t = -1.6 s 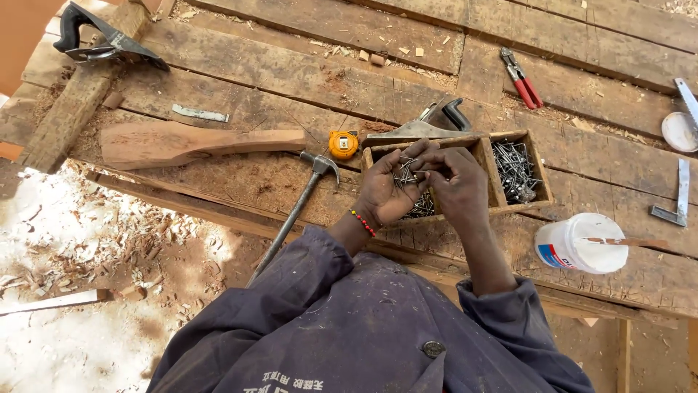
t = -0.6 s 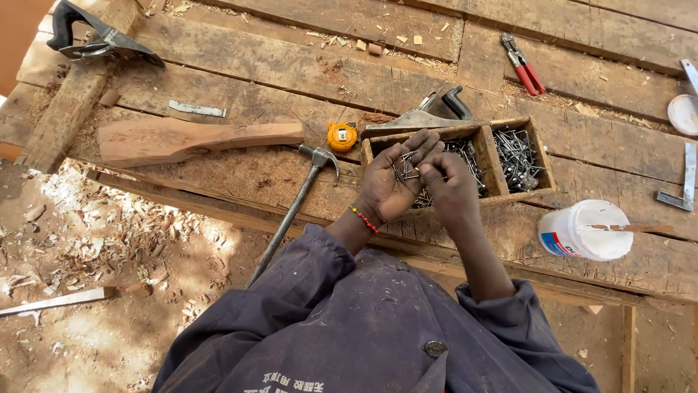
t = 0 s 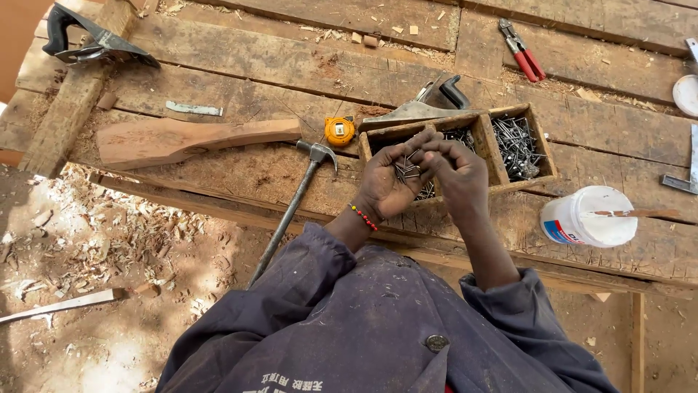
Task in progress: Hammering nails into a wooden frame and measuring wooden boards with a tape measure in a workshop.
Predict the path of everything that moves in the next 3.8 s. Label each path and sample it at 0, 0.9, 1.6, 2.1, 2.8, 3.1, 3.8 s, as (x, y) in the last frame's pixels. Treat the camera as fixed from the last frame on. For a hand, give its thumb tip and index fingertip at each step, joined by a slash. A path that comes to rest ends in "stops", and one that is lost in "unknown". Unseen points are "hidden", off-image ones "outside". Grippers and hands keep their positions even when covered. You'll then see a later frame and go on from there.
handful of steel nails: (406, 170) (402, 170) (376, 172) (358, 176) (359, 177) (353, 178) (350, 179)
left hand: (402, 147)/(425, 133) (389, 142)/(405, 140) (364, 153)/(384, 151) (349, 156)/(363, 153) (350, 156)/(365, 155) (346, 158)/(359, 156) (343, 157)/(354, 155)
right hand: (428, 149)/(425, 145) (444, 160)/(435, 156) (454, 135)/(441, 127) (397, 167)/(390, 162) (389, 160)/(382, 160) (398, 172)/(387, 166) (398, 181)/(393, 182)

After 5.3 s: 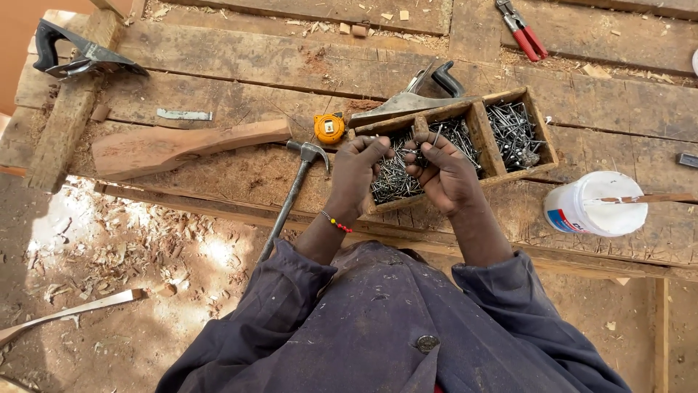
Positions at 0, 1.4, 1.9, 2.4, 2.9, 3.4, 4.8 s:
handful of steel nails: (376, 162) (363, 164) (376, 170) (390, 163) (389, 158) (376, 164) (297, 164)
left hand: (386, 138)/(382, 146) (363, 143)/(368, 150) (382, 146)/(376, 150) (414, 147)/(403, 156) (408, 145)/(407, 131) (384, 144)/(392, 134) (301, 151)/(305, 157)
right hand: (426, 145)/(418, 139) (434, 148)/(419, 129) (436, 143)/(426, 132) (433, 141)/(424, 130) (446, 136)/(423, 128) (424, 158)/(422, 126) (386, 166)/(382, 164)

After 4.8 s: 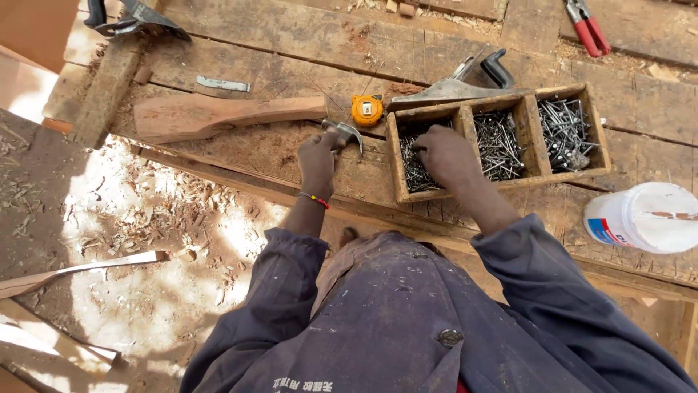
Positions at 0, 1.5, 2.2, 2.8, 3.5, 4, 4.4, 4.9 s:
handful of steel nails: (329, 144) (352, 149) (354, 149) (351, 150) (423, 141) (425, 146) (400, 135) (395, 152)
left hand: (335, 131)/(338, 138) (367, 141)/(365, 147) (372, 144)/(370, 149) (369, 143)/(369, 149) (445, 143)/(441, 146) (448, 148)/(441, 157) (410, 120)/(409, 131) (406, 131)/(407, 126)
right hand: (419, 155)/(415, 152) (421, 144)/(419, 143) (412, 175)/(415, 163) (418, 169)/(419, 172) (445, 144)/(441, 157) (453, 138)/(447, 146) (454, 151)/(448, 156) (463, 124)/(454, 117)

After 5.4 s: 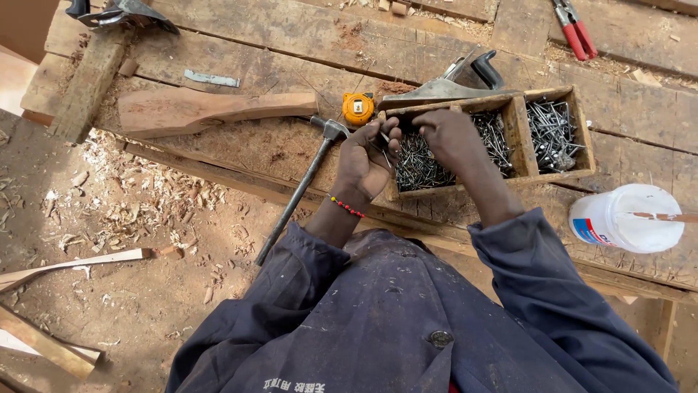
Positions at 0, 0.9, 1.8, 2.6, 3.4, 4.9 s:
handful of steel nails: (382, 151) (365, 153) (368, 152) (385, 160) (411, 172) (266, 207)
left hand: (379, 125)/(384, 120) (352, 123)/(369, 124) (359, 124)/(374, 126) (388, 127)/(390, 132) (399, 132)/(412, 145) (258, 180)/(257, 173)
right hand: (423, 130)/(411, 127) (401, 157)/(406, 146) (398, 138)/(405, 138) (455, 129)/(427, 116) (450, 127)/(434, 112) (292, 191)/(295, 185)

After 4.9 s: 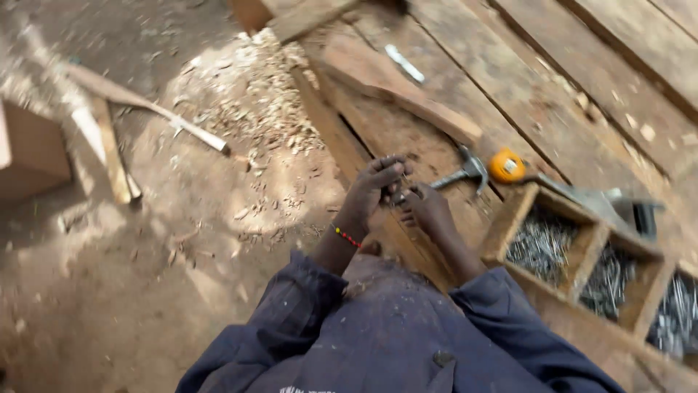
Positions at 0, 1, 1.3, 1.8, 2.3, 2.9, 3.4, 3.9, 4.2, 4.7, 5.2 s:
metal claw hammer: (421, 191) outside outside outside outside outside outside outside outside outside outside
handful of steel nails: (390, 190) outside outside outside outside outside outside outside outside outside outside
left hand: (403, 165)/(405, 160) outside outside outside outside outside outside outside outside outside outside
right hand: (403, 191)/(404, 188) (76, 324)/(61, 316) outside outside outside outside outside outside outside outside outside

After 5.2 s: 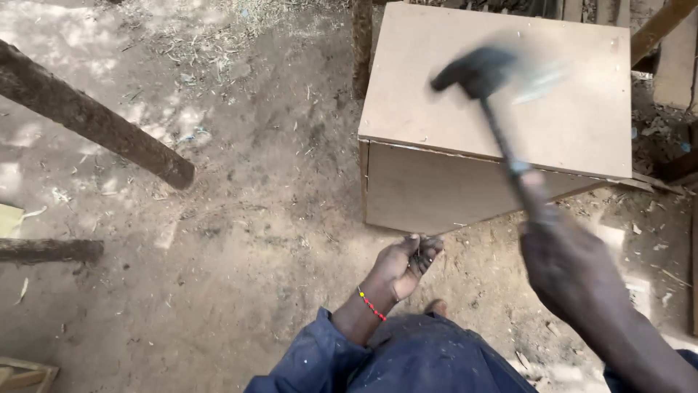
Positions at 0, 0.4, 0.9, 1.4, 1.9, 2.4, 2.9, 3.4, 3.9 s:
metal claw hammer: (515, 169) (509, 173) (490, 179) (486, 186) (610, 197) (642, 231) (603, 225) (630, 188) (577, 211)
handful of steel nails: (420, 258) (419, 269) (423, 267) (428, 256) (469, 193) (482, 121) (487, 131) (490, 136) (489, 136)
single steel nail: hidden hidden hidden hidden (490, 167) (503, 125) (507, 135) (507, 142) (504, 145)
left hand: (418, 234)/(427, 238) (424, 256)/(425, 248) (427, 241)/(437, 242) (437, 233)/(445, 227) (482, 166)/(499, 167) (501, 135)/(501, 133) (502, 145)/(503, 142) (499, 148)/(509, 134) (496, 151)/(505, 129)
right hand: (529, 226)/(517, 171) (511, 227)/(508, 220) (506, 223)/(505, 235) (508, 243)/(500, 203) (590, 263)/(632, 199) (621, 299)/(661, 238) (600, 289)/(620, 229) (618, 265)/(654, 199) (590, 271)/(586, 206)

